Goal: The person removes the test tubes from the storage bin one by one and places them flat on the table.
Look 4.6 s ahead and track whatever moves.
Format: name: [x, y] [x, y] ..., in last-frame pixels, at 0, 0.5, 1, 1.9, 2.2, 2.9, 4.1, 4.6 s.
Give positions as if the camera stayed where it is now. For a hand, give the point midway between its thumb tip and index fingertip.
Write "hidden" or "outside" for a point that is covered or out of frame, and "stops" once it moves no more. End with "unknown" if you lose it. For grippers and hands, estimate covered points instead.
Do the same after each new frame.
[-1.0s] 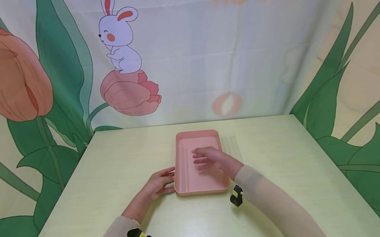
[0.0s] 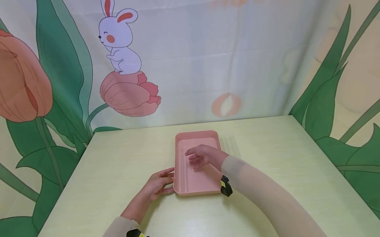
clear test tube: [185, 170] [185, 170] [185, 170] [185, 171] [185, 170] [183, 165] [191, 148] [201, 146]
right hand: [183, 150] [180, 153] [181, 157] [181, 156] [181, 155] [180, 150] [189, 136] [196, 132]

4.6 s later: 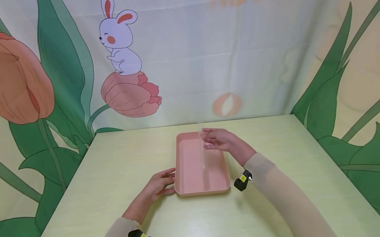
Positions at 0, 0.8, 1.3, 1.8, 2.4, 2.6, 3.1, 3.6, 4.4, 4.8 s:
clear test tube: [202, 146] [222, 144] [235, 142] [245, 142] [250, 146] [249, 146] [248, 153] [247, 156] stops
right hand: [197, 132] [214, 128] [226, 127] [233, 128] [236, 132] [236, 133] [235, 138] [233, 141] stops

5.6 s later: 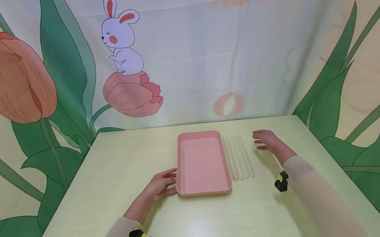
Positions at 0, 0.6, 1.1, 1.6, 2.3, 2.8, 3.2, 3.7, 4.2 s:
right hand: [242, 132] [242, 111] [224, 116] [209, 122] [192, 135] [186, 141] [182, 146] [180, 150] [179, 155]

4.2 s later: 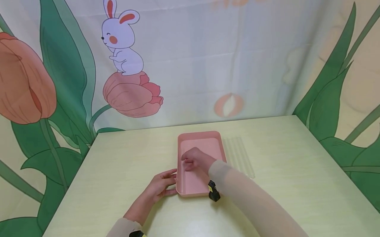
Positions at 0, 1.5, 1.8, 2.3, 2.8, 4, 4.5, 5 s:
clear test tube: [183, 172] [183, 171] [184, 167] [187, 161] [188, 155] [221, 138] [244, 137] [257, 136]
right hand: [179, 155] [179, 154] [180, 152] [183, 147] [182, 140] [209, 120] [229, 119] [239, 118]

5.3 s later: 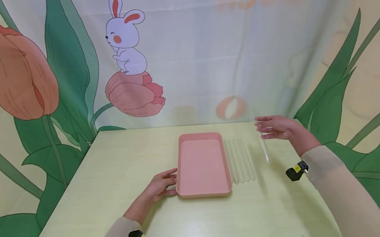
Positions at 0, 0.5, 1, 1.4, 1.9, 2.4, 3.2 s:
clear test tube: [262, 140] [261, 144] [257, 151] [255, 157] [254, 160] stops
right hand: [244, 122] [245, 127] [241, 134] [240, 139] [238, 143] stops

